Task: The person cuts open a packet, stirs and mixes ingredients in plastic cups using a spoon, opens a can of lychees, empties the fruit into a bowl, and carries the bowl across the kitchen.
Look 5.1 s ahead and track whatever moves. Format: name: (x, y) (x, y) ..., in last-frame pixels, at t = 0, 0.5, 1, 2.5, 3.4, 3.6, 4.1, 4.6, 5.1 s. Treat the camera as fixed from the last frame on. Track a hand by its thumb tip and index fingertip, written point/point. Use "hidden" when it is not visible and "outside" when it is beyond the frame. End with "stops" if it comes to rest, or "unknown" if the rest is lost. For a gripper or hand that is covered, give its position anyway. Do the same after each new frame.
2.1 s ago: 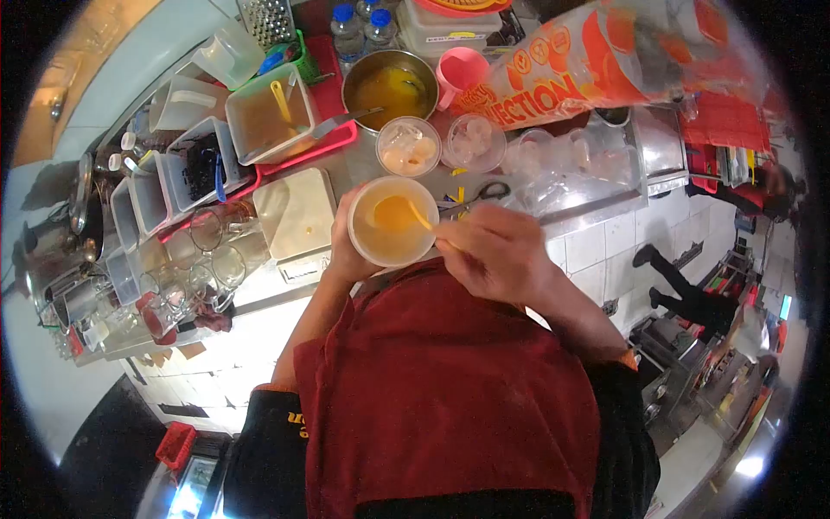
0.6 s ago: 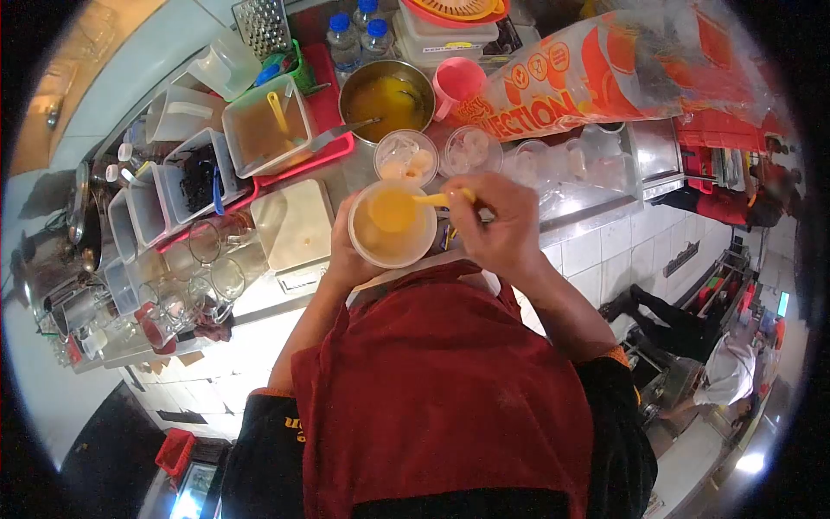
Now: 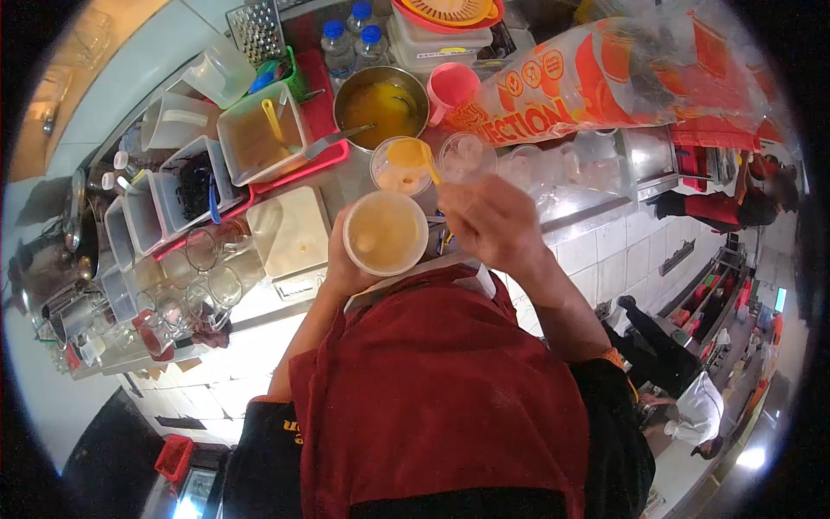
round translucent plastic tub of lychees: (385, 234) (391, 232) (386, 231) (455, 228) (473, 227) (460, 223) (454, 233) (449, 228) (464, 221)
yellow plastic ladle: (424, 156) (414, 224) (444, 181) (497, 216) (506, 221) (516, 212) (520, 161) (525, 215) (510, 206)
left hand: (405, 262)/(375, 206) (410, 262)/(378, 202) (404, 260)/(379, 200) (467, 263)/(441, 192) (479, 267)/(468, 200) (474, 259)/(455, 195) (476, 263)/(456, 208) (463, 259)/(440, 198) (483, 257)/(459, 188)
right hand: (452, 206)/(446, 196) (435, 250)/(435, 235) (499, 158)/(492, 154) (529, 198)/(524, 192) (535, 200)/(527, 199) (555, 184)/(545, 187) (539, 181)/(543, 172) (557, 247)/(572, 234) (539, 190)/(535, 185)

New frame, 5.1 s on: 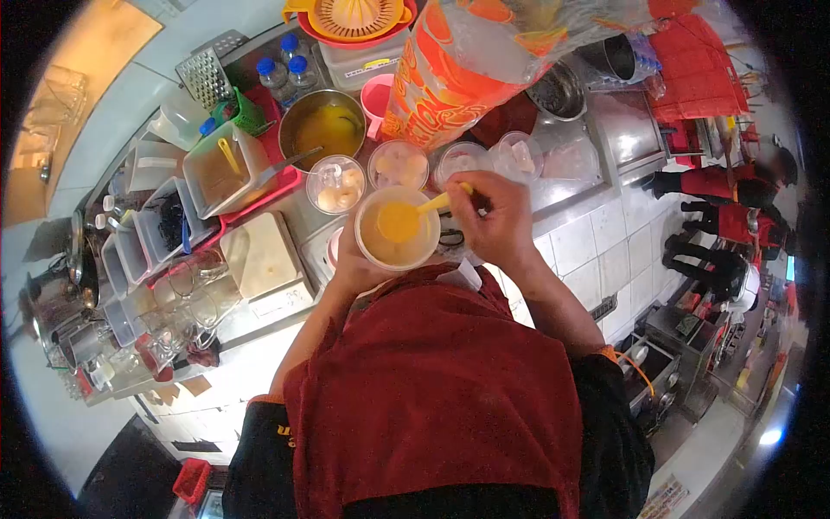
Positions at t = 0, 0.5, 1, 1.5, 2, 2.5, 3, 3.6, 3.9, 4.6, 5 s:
round translucent plastic tub of lychees: (397, 230) (391, 230) (394, 229) (396, 228) (396, 233) (396, 228) (394, 231) (404, 245) (419, 271) (477, 245) (479, 235)
yellow plastic ladle: (423, 209) (431, 160) (415, 213) (425, 196) (410, 163) (413, 219) (433, 163) (420, 246) (420, 284) (516, 241) (523, 230)
left hand: (422, 263)/(388, 198) (417, 262)/(385, 199) (417, 261)/(387, 202) (420, 260)/(390, 196) (419, 266)/(393, 208) (423, 264)/(390, 201) (420, 260)/(384, 202) (420, 281)/(391, 217) (425, 312)/(414, 242) (495, 274)/(472, 214) (489, 248)/(461, 211)
right hand: (452, 187)/(450, 182) (467, 161)/(466, 149) (442, 257)/(436, 245) (459, 171)/(457, 168) (435, 213)/(422, 204) (429, 230)/(425, 215) (471, 148)/(468, 140) (454, 299)/(439, 286) (445, 315)/(435, 301) (535, 239)/(529, 229) (553, 249)/(540, 244)

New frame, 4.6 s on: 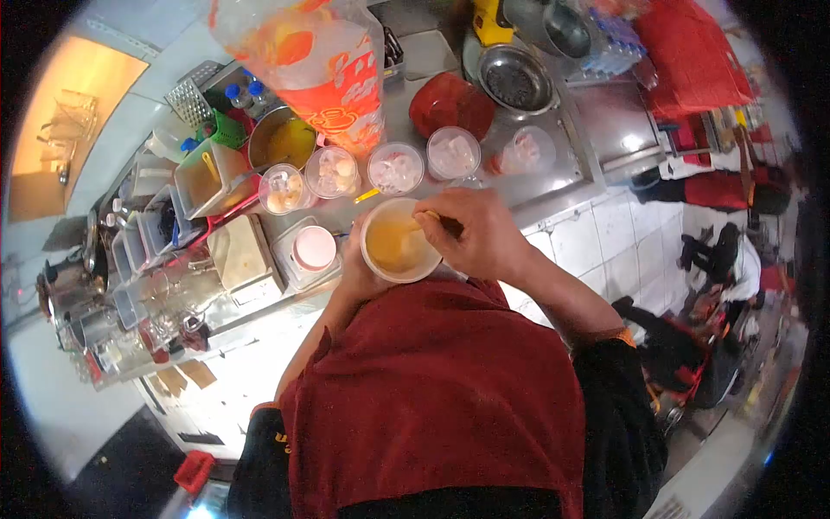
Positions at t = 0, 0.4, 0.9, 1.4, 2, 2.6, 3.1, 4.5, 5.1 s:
round translucent plastic tub of lychees: (401, 240) (413, 232) (414, 239) (409, 228) (407, 231) (405, 230) (406, 228) (375, 231) (395, 222)
yellow plastic ladle: (405, 231) (419, 221) (416, 221) (409, 212) (410, 217) (404, 230) (416, 215) (410, 144) (409, 216)
left hand: (419, 269)/(396, 211) (421, 245)/(397, 209) (423, 269)/(400, 210) (419, 257)/(393, 200) (420, 260)/(392, 199) (415, 259)/(390, 200) (408, 248)/(389, 201) (341, 214)/(379, 206) (414, 249)/(383, 195)
right hand: (427, 229)/(420, 219) (460, 240)/(436, 234) (436, 236)/(434, 228) (425, 220)/(427, 214) (427, 212)/(429, 210) (436, 257)/(435, 248) (436, 198)/(443, 202) (450, 192)/(437, 169) (416, 211)/(422, 206)

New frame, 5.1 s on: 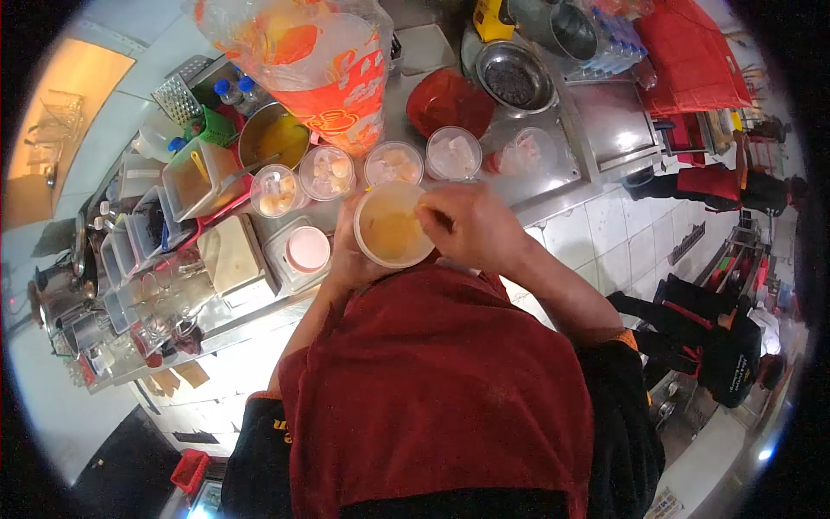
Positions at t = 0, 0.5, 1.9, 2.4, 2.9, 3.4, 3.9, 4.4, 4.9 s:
round translucent plastic tub of lychees: (394, 226) (387, 227) (385, 225) (385, 226) (392, 221) (381, 219) (400, 225) (460, 222) (454, 215)
yellow plastic ladle: (411, 223) (412, 160) (411, 147) (400, 208) (406, 198) (411, 140) (441, 215) (478, 212) (510, 185)
left hand: (413, 254)/(382, 198) (410, 254)/(374, 196) (407, 255)/(371, 194) (404, 255)/(369, 197) (407, 256)/(377, 194) (402, 251)/(368, 193) (418, 261)/(388, 199) (475, 264)/(446, 192) (471, 247)/(437, 190)
right hand: (419, 218)/(425, 213) (450, 127)/(460, 135) (449, 134)/(454, 135) (435, 250)/(431, 227) (434, 175)/(440, 180) (434, 155)/(431, 143) (481, 237)/(484, 219) (498, 195)/(504, 198) (538, 186)/(542, 176)

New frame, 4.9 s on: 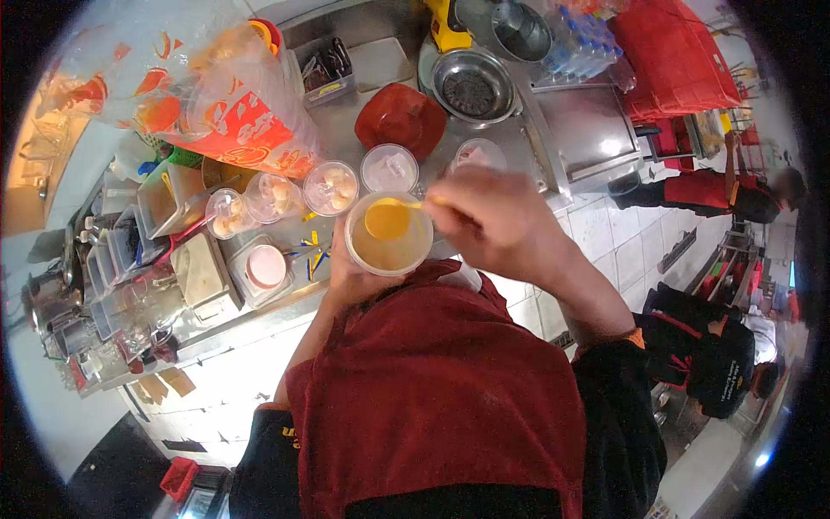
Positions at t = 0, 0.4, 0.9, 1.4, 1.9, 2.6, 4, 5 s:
yellow plastic ladle: (403, 208) (385, 238) (388, 249) (396, 229) (370, 237) (398, 212) (410, 165) (410, 153)
left hand: (408, 267)/(371, 210) (405, 266)/(369, 210) (383, 242)/(372, 209) (367, 231)/(380, 205) (397, 265)/(364, 209) (367, 221)/(383, 210) unknown
right hand: (438, 206)/(441, 195) (427, 265)/(424, 255) (421, 256)/(422, 250) (421, 197)/(436, 200) (426, 259)/(406, 248) (413, 187)/(419, 187) (447, 198)/(433, 178) (448, 183)/(441, 171)

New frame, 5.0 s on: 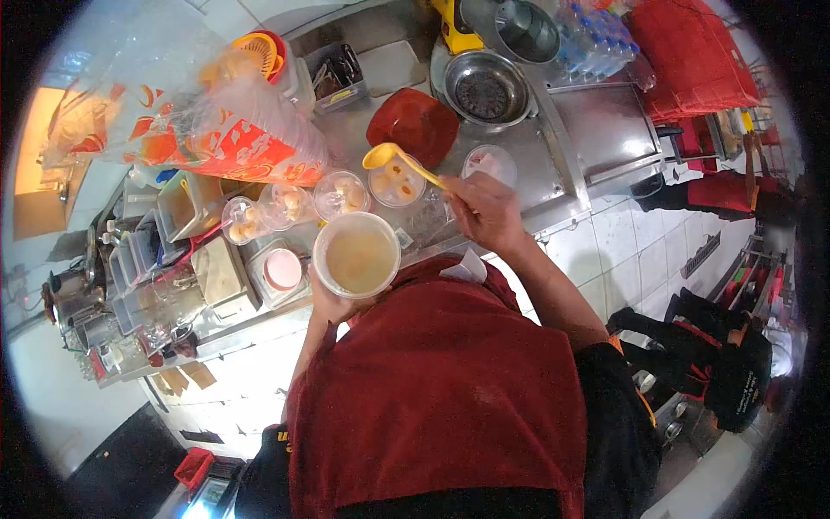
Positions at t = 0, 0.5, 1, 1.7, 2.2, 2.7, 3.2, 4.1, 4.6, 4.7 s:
round translucent plastic tub of lychees: hidden (377, 247) (395, 232) (387, 235) stops
yellow plastic ladle: (412, 163) (399, 225) (388, 223) (392, 139) (394, 176) (386, 223) (394, 165) (389, 229) (396, 207) (397, 196)
right hand: (452, 194)/(444, 181) (461, 223)/(451, 213) (401, 198)/(416, 200) (418, 126)/(418, 120) (455, 209)/(438, 196) (401, 217)/(403, 211) (430, 137)/(435, 137) (413, 239)/(406, 229) (419, 174)/(425, 176) (427, 162)/(430, 164)

